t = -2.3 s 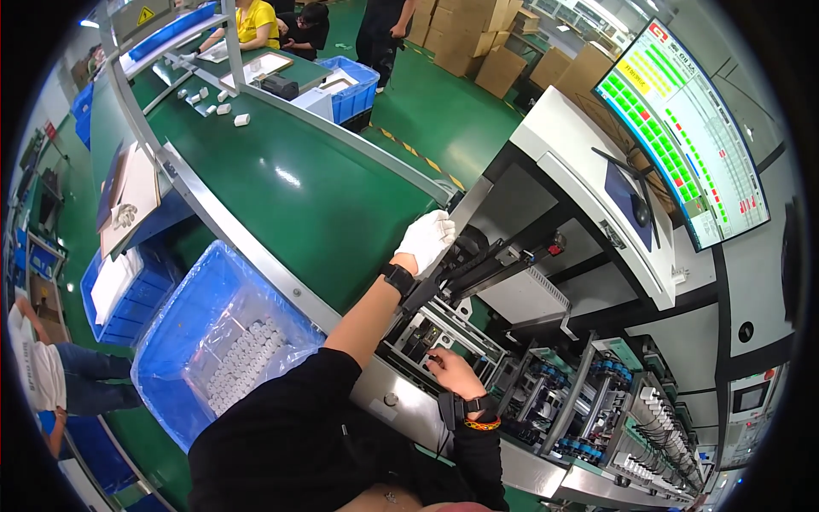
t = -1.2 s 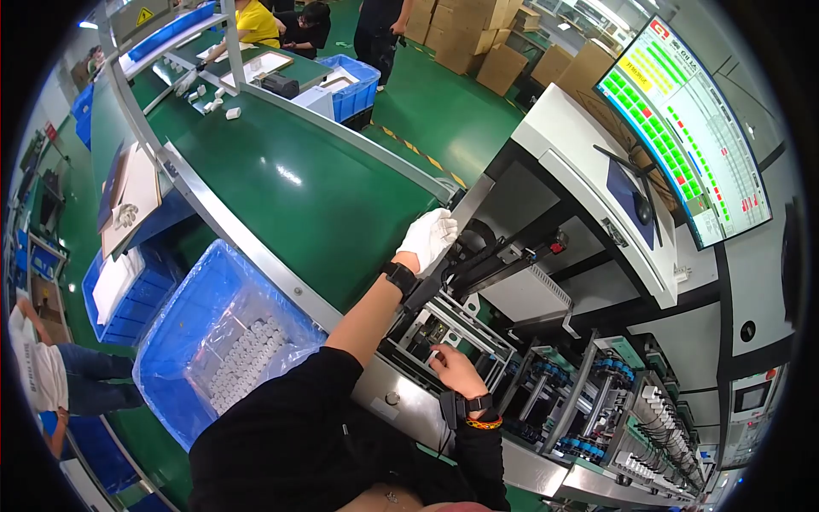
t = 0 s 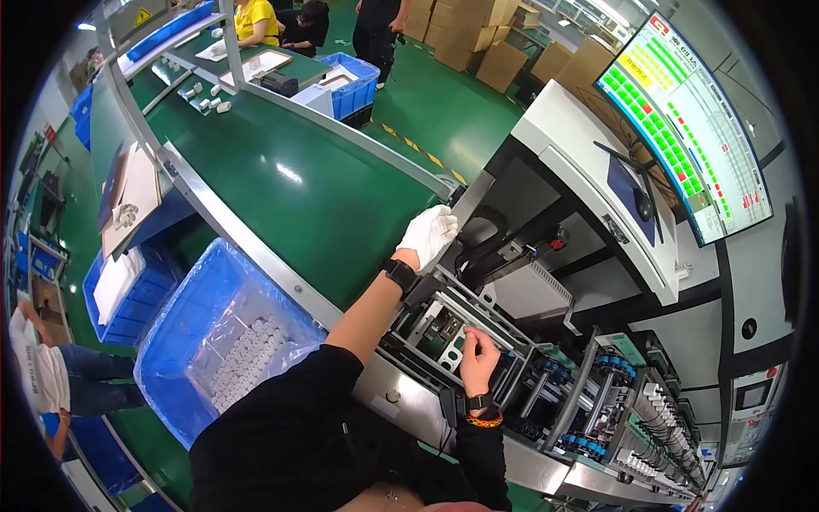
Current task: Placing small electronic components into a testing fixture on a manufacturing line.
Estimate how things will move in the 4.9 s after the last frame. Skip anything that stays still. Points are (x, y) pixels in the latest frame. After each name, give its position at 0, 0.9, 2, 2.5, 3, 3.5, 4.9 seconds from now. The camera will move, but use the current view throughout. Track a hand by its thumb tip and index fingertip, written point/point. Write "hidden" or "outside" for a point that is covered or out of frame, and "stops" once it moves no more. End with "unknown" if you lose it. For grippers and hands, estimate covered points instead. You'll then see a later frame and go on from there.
right hand: (467, 334)/(464, 330) (467, 336)/(465, 332) (464, 335)/(461, 331) (464, 336)/(461, 332) (463, 340)/(459, 337) (429, 388)/(415, 372) (405, 401)/(387, 383)

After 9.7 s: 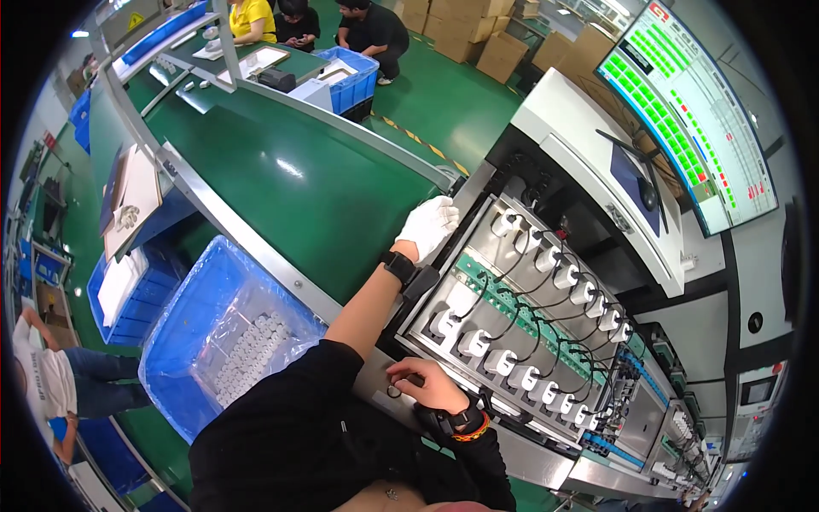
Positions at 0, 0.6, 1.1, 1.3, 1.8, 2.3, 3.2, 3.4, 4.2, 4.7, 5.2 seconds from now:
metal socket test tray: (522, 317) (522, 317) (522, 317) (524, 321) (583, 271) (598, 224) (596, 226) (599, 234) (529, 326) (524, 328) (525, 321)
left hand: (437, 199)/(446, 202) (419, 193)/(429, 193) (422, 188)/(434, 191) (417, 190)/(427, 191) (418, 200)/(431, 200) (419, 199)/(433, 198) (422, 195)/(432, 197) (424, 195)/(435, 196) (414, 191)/(427, 193) (417, 190)/(429, 192) (424, 199)/(438, 196)
right hand: (396, 384)/(387, 371) (385, 381)/(377, 369) (477, 407)/(491, 405) (476, 405)/(491, 408) (659, 290)/(660, 304) (690, 201)/(691, 222) (690, 208)/(690, 227) (677, 231)/(685, 249) (475, 404)/(500, 420) (467, 409)/(492, 415) (470, 414)/(494, 415)

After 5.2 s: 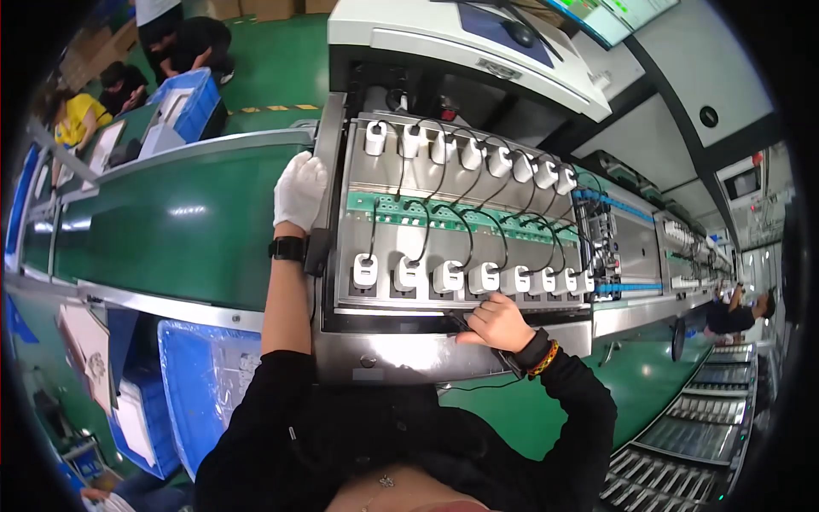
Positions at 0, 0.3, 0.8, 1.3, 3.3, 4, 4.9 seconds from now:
white charger: (566, 180) (566, 180) (566, 180) (566, 180) (547, 166) (363, 187) (236, 393)
left hand: (296, 165)/(307, 154) (299, 162)/(312, 152) (301, 156)/(315, 148) (376, 118)/(375, 110) (517, 146)/(523, 104) (381, 200)/(377, 184) (236, 381)/(230, 389)
right hand: (459, 340)/(483, 328) (467, 338)/(489, 327) (466, 333)/(485, 322) (454, 332)/(472, 326) (573, 189)/(572, 180) (602, 257)/(602, 244) (560, 151)/(553, 140)

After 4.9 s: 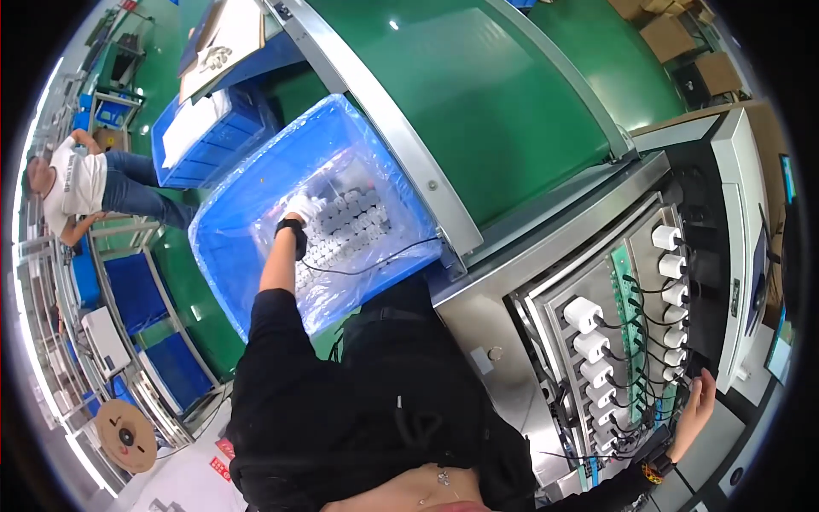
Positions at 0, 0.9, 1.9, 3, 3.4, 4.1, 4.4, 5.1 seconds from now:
white charger: (582, 314) (582, 314) (600, 298) (603, 338) (605, 348) (502, 63) (558, 65) (558, 65)
white charger: (590, 346) (590, 346) (590, 346) hidden hidden (596, 357) (651, 304) (530, 91)
left hand: (325, 200)/(310, 197) (348, 190)/(348, 190) (586, 293)/(587, 277) (585, 322)/(595, 296) (566, 326)/(576, 301) (551, 117)/(552, 81) (610, 303)/(628, 286) (558, 117)/(557, 91)
right hand: (698, 382)/(703, 370) (668, 420)/(673, 412) (597, 464)/(605, 465) (593, 307)/(604, 309) (581, 331)/(588, 325) (597, 347)/(608, 349) (614, 306)/(616, 302) (598, 363)/(602, 360)

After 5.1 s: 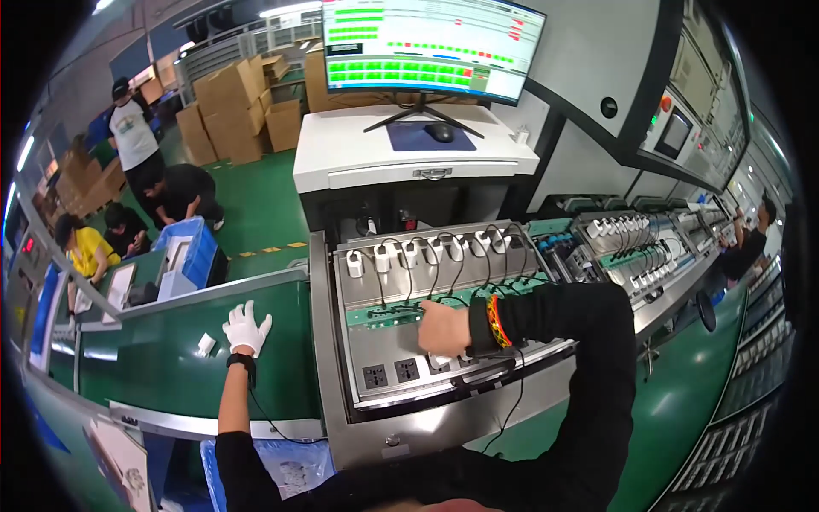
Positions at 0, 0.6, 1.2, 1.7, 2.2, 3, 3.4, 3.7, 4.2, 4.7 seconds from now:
white charger: (438, 357) (344, 361) (286, 331) stops
white charger: hidden hidden (467, 343) (408, 335) (266, 337) (278, 335) stops
white charger: (498, 343) (498, 343) (498, 343) (497, 343) (495, 343) (462, 325) (291, 298) (279, 319) (363, 306) (363, 306)
white charger: hidden hidden hidden hidden hidden hidden hidden (518, 339) (448, 307) (458, 322)
left hand: (267, 317)/(250, 307) (353, 367)/(341, 365) (331, 295)/(319, 284) (402, 358)/(383, 350) (288, 328)/(273, 322) (453, 347)/(447, 333) (298, 309)/(291, 309) (283, 319)/(274, 316) (449, 313)/(448, 290) (448, 332)/(444, 327)
right hand: (445, 346)/(446, 341) (434, 357)/(433, 349) (469, 331)/(472, 327) (432, 344)/(432, 343) (498, 330)/(501, 327) (450, 334)/(454, 329) (511, 339)/(511, 333) (518, 322)/(519, 316) (464, 310)/(467, 306) (482, 339)/(482, 333)

